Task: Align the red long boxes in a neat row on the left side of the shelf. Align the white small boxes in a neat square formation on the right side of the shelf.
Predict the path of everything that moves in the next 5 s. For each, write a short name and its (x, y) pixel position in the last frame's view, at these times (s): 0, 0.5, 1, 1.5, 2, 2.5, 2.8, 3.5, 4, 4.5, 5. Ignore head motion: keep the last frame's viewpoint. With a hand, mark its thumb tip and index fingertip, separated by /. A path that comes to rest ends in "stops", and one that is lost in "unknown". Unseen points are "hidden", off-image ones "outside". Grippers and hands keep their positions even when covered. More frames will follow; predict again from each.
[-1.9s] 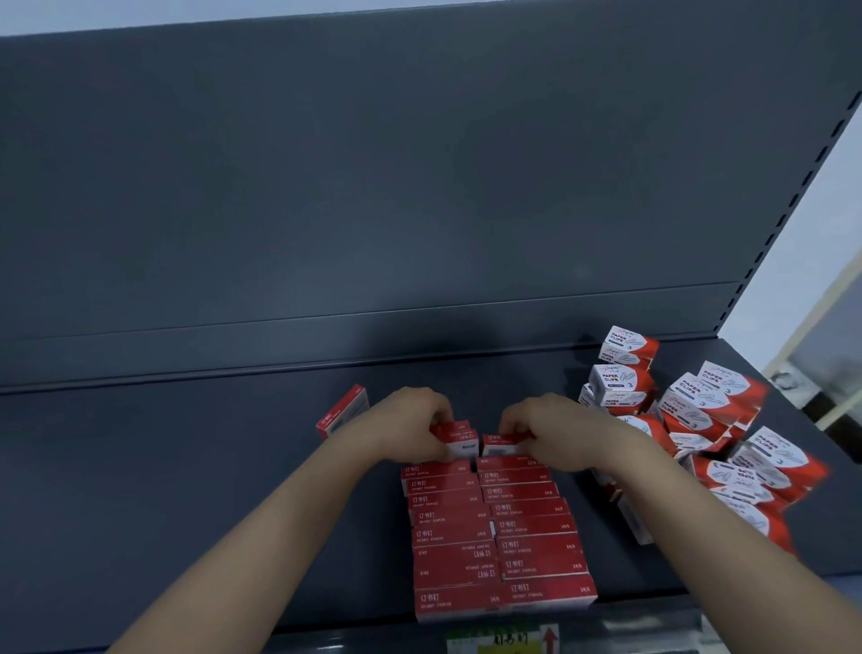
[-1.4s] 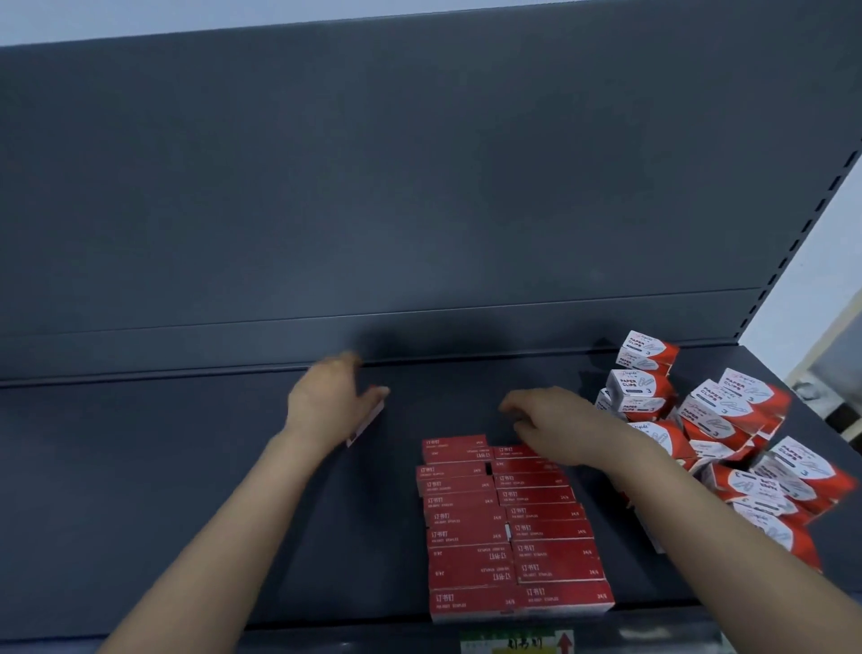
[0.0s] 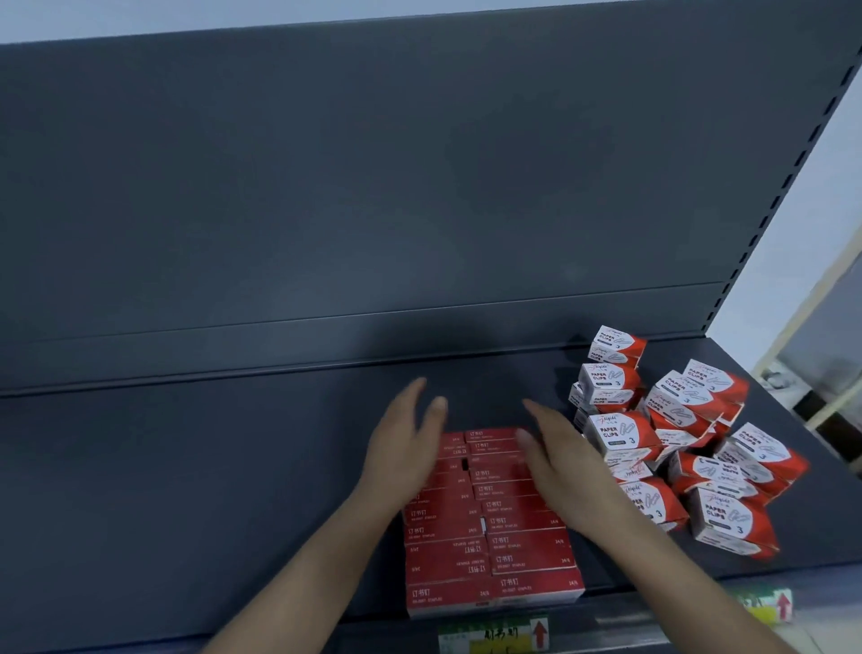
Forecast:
long red staple box: (493, 446) (500, 446) (502, 446) (504, 448) (520, 448) stops
long red staple box: (492, 436) (498, 434) (500, 435) (502, 437) (521, 437) stops
white and red paper clip box: (653, 503) (653, 503) (653, 503) (653, 503) (653, 503) (652, 503) (661, 512) (732, 572) stops
white and red paper clip box: (733, 522) (733, 522) (733, 522) (733, 522) (733, 522) (733, 522) (747, 530) (778, 556) stops
white and red paper clip box: (710, 475) (710, 475) (710, 475) (710, 475) (710, 475) (710, 475) (710, 475) (710, 475) (713, 479) (794, 521) (854, 530)
white and red paper clip box: (622, 436) (622, 436) (622, 436) (622, 436) (622, 436) (622, 436) (622, 436) (622, 436) (623, 442) (668, 547) (665, 542)
left hand: (444, 397)/(429, 370) (406, 435)/(442, 447) (415, 434)/(425, 440) (419, 444)/(423, 438) (520, 439)/(514, 417) (661, 580)/(648, 532) (677, 588)/(669, 546) (684, 500)/(649, 457) (653, 462)/(629, 408) (713, 583)/(679, 496) (712, 584)/(675, 495)
right hand: (518, 432)/(521, 398) (531, 440)/(525, 419) (535, 438)/(518, 432) (534, 449)/(533, 423) (579, 489)/(574, 453) (749, 554)/(744, 502) (748, 548)/(723, 489) (746, 537)/(722, 485) (720, 531)/(724, 483) (814, 591)/(803, 529) (825, 543)/(799, 508)

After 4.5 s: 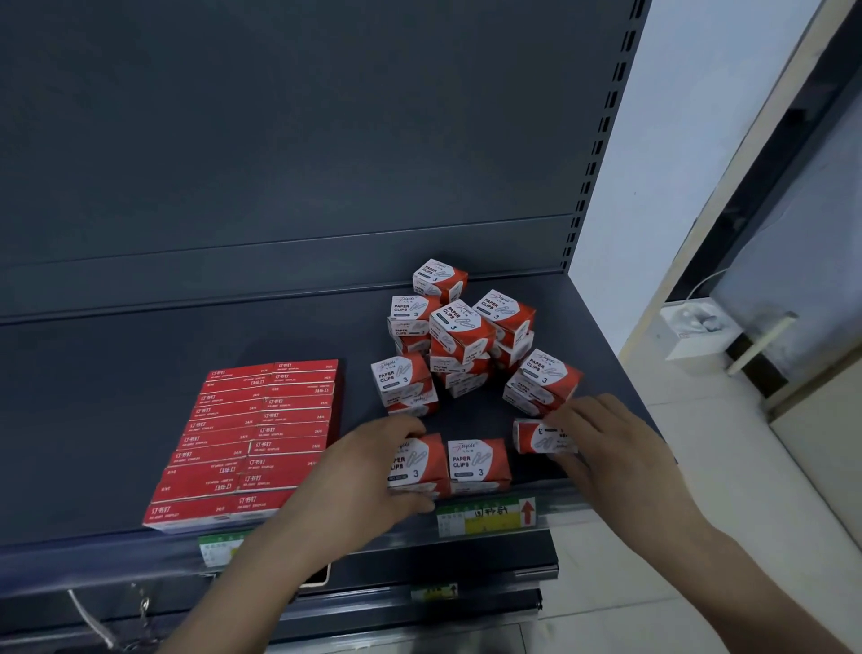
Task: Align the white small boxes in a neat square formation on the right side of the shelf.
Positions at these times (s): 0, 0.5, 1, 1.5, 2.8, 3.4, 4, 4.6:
white and red paper clip box: (541, 437) (550, 441) (549, 445) (544, 442) (550, 471) stops
white and red paper clip box: (401, 375) (401, 375) (401, 375) (401, 375) (487, 389) (483, 448) stops
white and red paper clip box: (548, 375) (548, 375) (548, 375) (548, 375) (553, 372) (552, 440) stops
left hand: (444, 492)/(437, 417) (447, 493)/(443, 417) (449, 496)/(445, 412) (444, 495)/(436, 408) (524, 412)/(502, 379) (502, 491)/(500, 413) (458, 397)/(442, 334) (418, 409)/(393, 389)
right hand: (559, 498)/(556, 445) (547, 454)/(548, 425) (554, 441)/(551, 412) (539, 436)/(564, 444) (545, 389)/(558, 343) (568, 463)/(544, 411) (565, 424)/(553, 374) (425, 340)/(440, 284)

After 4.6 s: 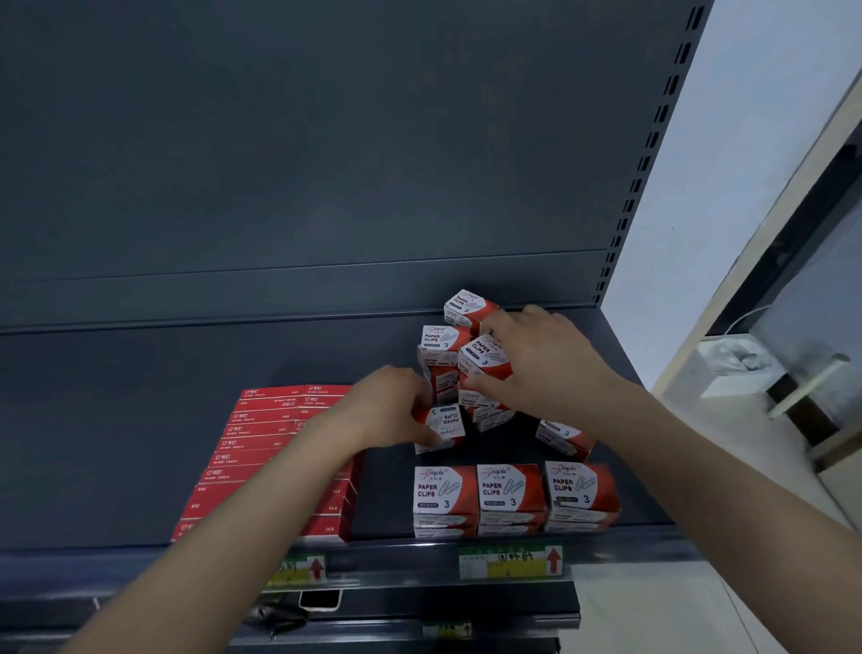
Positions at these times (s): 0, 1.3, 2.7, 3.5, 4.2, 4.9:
white and red paper clip box: (440, 425) (448, 441) (448, 456) hidden hidden hidden
white and red paper clip box: (486, 357) (508, 423) (504, 450) stops
white and red paper clip box: (482, 392) (482, 392) (447, 420) (442, 446) stops
white and red paper clip box: hidden hidden hidden (491, 391) (498, 391) (495, 366)
white and red paper clip box: (535, 350) (535, 350) (535, 350) (535, 350) (531, 348) (564, 439)
left hand: (444, 442)/(419, 419) (449, 453)/(458, 429) (441, 397)/(431, 404) (464, 431)/(464, 442) (509, 395)/(478, 375) (516, 385)/(501, 357)
right hand: (455, 374)/(471, 317) (488, 448)/(470, 404) (431, 392)/(425, 382) (570, 447)/(557, 429) (502, 356)/(525, 320) (555, 384)/(558, 372)

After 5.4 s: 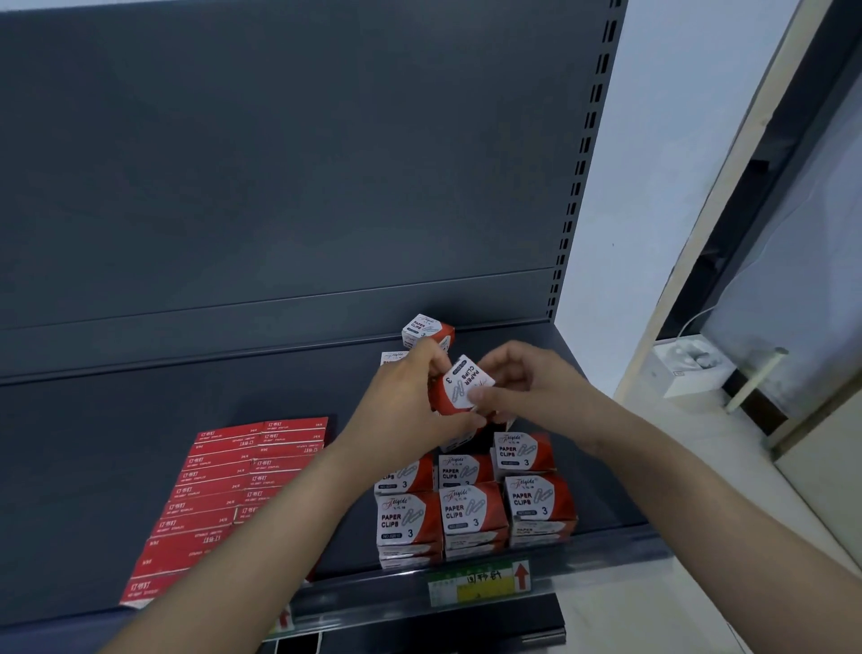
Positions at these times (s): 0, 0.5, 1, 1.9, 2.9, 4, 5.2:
white and red paper clip box: (461, 384) (454, 433) (464, 464) stops
white and red paper clip box: (489, 392) (489, 392) (489, 392) (482, 383) (457, 387) (402, 403) (410, 420)
white and red paper clip box: (502, 417) (502, 417) (502, 417) (502, 417) (502, 417) hidden (489, 395)
white and red paper clip box: (393, 359) (393, 359) (393, 359) (404, 364) (393, 442) (409, 443) (409, 443)
left hand: (486, 417)/(455, 372) (414, 448)/(417, 427) (414, 458)/(419, 458) (420, 389)/(420, 347) (406, 446)/(403, 419) (404, 395)/(405, 398) (437, 409)/(428, 405)
right hand: (465, 390)/(471, 374) (440, 409)/(434, 409) (456, 424)/(450, 423) (460, 385)/(481, 359) (443, 395)/(438, 372) (387, 426)/(379, 390) (475, 416)/(478, 385)

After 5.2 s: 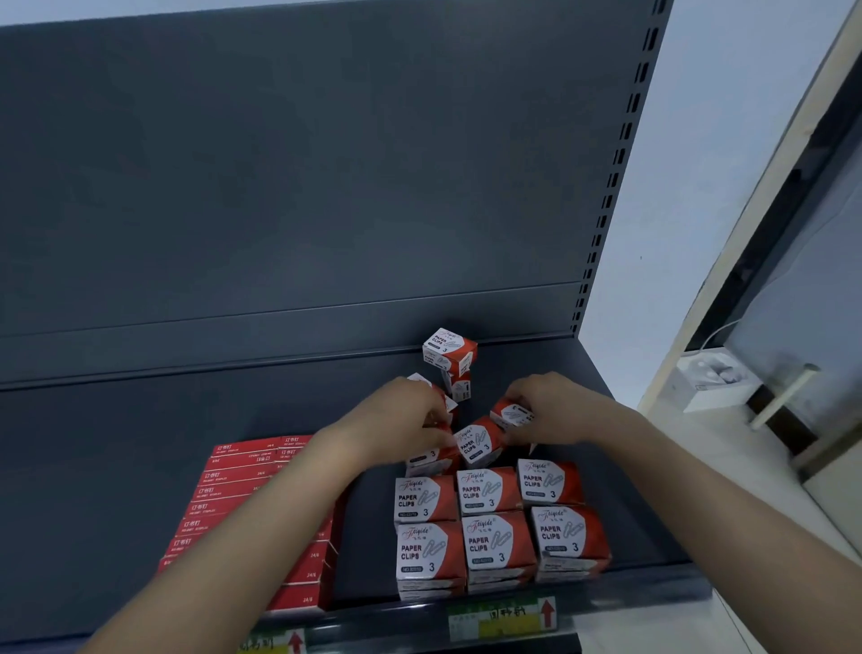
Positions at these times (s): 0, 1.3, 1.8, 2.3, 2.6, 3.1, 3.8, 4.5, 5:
white and red paper clip box: (480, 441) (491, 450) (493, 454) (495, 438) (498, 392) (493, 440) (482, 449) stops
white and red paper clip box: (513, 415) (557, 439) (546, 437) (551, 419) (517, 442) (493, 460) hidden hidden hidden
white and red paper clip box: (431, 391) (431, 391) (431, 391) (431, 391) (431, 391) (431, 391) (431, 391) (413, 389) (420, 390)
white and red paper clip box: (450, 351) (450, 351) (450, 351) (450, 351) (450, 351) (450, 351) (450, 351) (445, 347) (477, 349)
left hand: (459, 430)/(449, 425) (495, 458)/(494, 432) (496, 457)/(502, 435) (504, 453)/(497, 418) (509, 400)/(505, 369) (500, 429)/(497, 407) (425, 454)/(430, 452) (409, 419)/(428, 370) (430, 420)/(430, 389)
right hand: (497, 436)/(500, 403) (546, 444)/(539, 413) (531, 448)/(520, 408) (554, 433)/(538, 395) (527, 454)/(516, 427) (504, 413)/(497, 422) (489, 437)/(483, 442) (439, 378)/(456, 347) (469, 376)/(474, 352)

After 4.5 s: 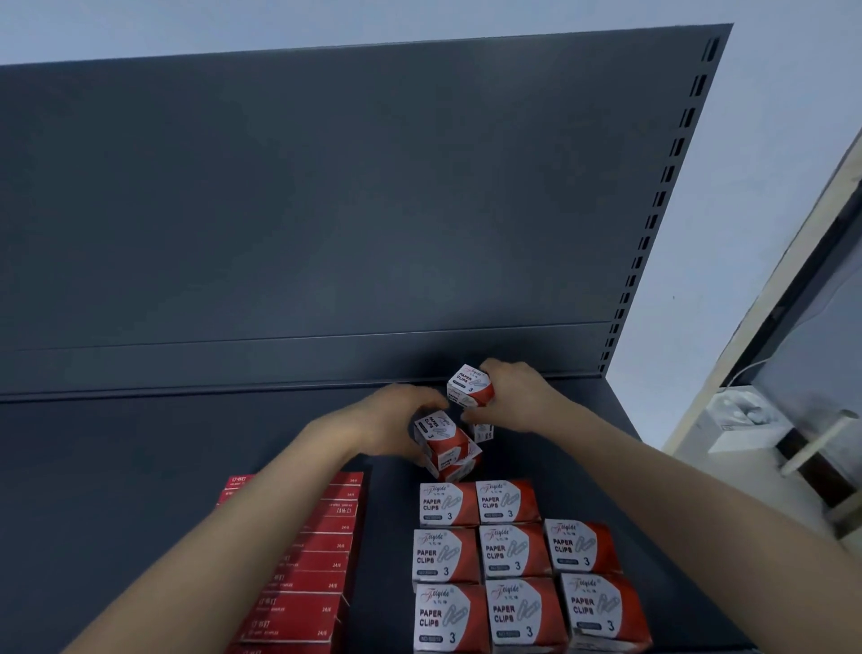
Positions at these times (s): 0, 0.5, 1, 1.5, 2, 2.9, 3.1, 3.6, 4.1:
white and red paper clip box: (439, 436) (444, 437) (576, 460) (593, 524) (593, 524) hidden hidden hidden hidden
white and red paper clip box: (454, 463) (454, 463) (454, 463) (454, 463) (456, 456) (434, 461) (433, 459) (438, 460) (444, 464)
white and red paper clip box: (470, 386) (504, 390) (611, 414) (593, 473) (579, 496) stops
white and red paper clip box: (481, 429) (481, 429) (481, 429) (481, 429) (481, 429) (503, 430) (506, 444) (506, 440) (465, 417)
left hand: (429, 460)/(450, 408) (452, 463)/(452, 429) (586, 479)/(566, 434) (551, 456)/(539, 449) (473, 449)/(433, 449) (437, 422)/(407, 421) (409, 437)/(429, 413) (434, 455)/(431, 438) (415, 432)/(429, 421)
right hand: (462, 417)/(480, 384) (494, 417)/(500, 391) (586, 429)/(596, 413) (584, 504)/(576, 462) (535, 425)/(530, 413) (500, 414)/(511, 412) (498, 436)/(504, 414) (504, 469)/(478, 409) (436, 410)/(472, 413)

